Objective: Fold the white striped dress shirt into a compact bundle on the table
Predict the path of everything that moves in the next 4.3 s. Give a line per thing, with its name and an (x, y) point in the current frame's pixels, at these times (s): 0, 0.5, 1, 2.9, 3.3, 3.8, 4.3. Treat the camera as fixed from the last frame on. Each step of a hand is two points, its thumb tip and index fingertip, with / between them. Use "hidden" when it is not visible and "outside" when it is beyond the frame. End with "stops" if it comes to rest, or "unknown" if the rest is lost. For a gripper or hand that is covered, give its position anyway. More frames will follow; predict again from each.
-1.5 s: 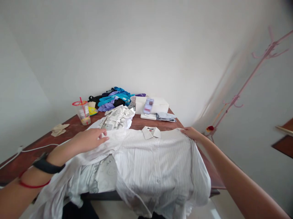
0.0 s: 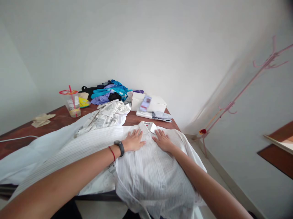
white striped dress shirt: (153, 164) (156, 166) (157, 168) (154, 171) (152, 170) stops
right hand: (153, 137)/(156, 130) (177, 140)/(176, 138) (193, 156)/(191, 154) (185, 132)/(188, 131) (170, 160)/(170, 143) (185, 152)/(181, 144) (187, 148)/(183, 143)

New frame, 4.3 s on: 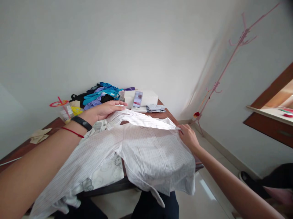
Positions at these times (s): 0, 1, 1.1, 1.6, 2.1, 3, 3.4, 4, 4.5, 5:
white striped dress shirt: (152, 153) (151, 151) (152, 152) (154, 151) (152, 153) (154, 154) (154, 151) (153, 148) (151, 147) (149, 147)
left hand: (126, 108)/(128, 106) (124, 123)/(124, 122) (123, 117)/(124, 116) (116, 134)/(117, 134) (121, 132)/(124, 127) (125, 131)/(122, 130) (121, 130)/(120, 133) (117, 130)/(114, 133) (115, 129)/(114, 132) (113, 129)/(114, 132)
right hand: (180, 131)/(177, 128) (153, 165)/(146, 155) (153, 152)/(149, 142) (161, 131)/(159, 129) (162, 154)/(157, 145) unknown

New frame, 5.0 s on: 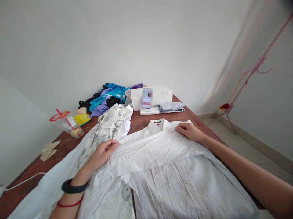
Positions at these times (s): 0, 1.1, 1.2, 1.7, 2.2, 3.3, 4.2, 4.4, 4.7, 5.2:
white striped dress shirt: (168, 169) (161, 159) (162, 160) (170, 168) (171, 171) (169, 170) (171, 170) (170, 169) stops
left hand: (118, 144)/(120, 146) (111, 141)/(115, 145) (111, 141)/(115, 145) (111, 140)/(113, 142) (113, 144)/(113, 148) (110, 143)/(112, 145) (118, 147)/(117, 148) (121, 157)/(120, 146) (120, 158)/(121, 145) (107, 179)/(103, 163)
right hand: (175, 128)/(181, 134) (177, 132)/(174, 128) (176, 134)/(174, 127) (177, 137)/(175, 128) (176, 139)/(175, 129) (184, 134)/(180, 132) stops

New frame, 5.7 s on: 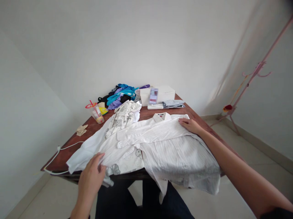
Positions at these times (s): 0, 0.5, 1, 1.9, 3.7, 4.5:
white striped dress shirt: (168, 147) (170, 147) (169, 147) (168, 146) (176, 148) (176, 148)
left hand: (101, 164)/(104, 153) (101, 173)/(94, 155) (77, 170)/(79, 162) (106, 127)/(114, 120) (167, 149)/(160, 140) (160, 138)/(156, 128)

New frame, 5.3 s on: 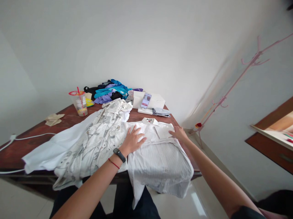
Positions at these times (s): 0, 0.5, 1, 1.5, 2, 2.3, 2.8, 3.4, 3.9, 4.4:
white striped dress shirt: (156, 153) (156, 152) (155, 152) (153, 150) (150, 151) (151, 153) (151, 153) (151, 152) stops
left hand: (146, 139)/(145, 136) (148, 138)/(147, 131) (153, 125)/(153, 125) (158, 121)/(159, 125) (158, 124)/(159, 127) (158, 123)/(158, 126) (161, 130)/(159, 125) (163, 144)/(159, 129) (163, 168)/(164, 151) (140, 125)/(138, 122)

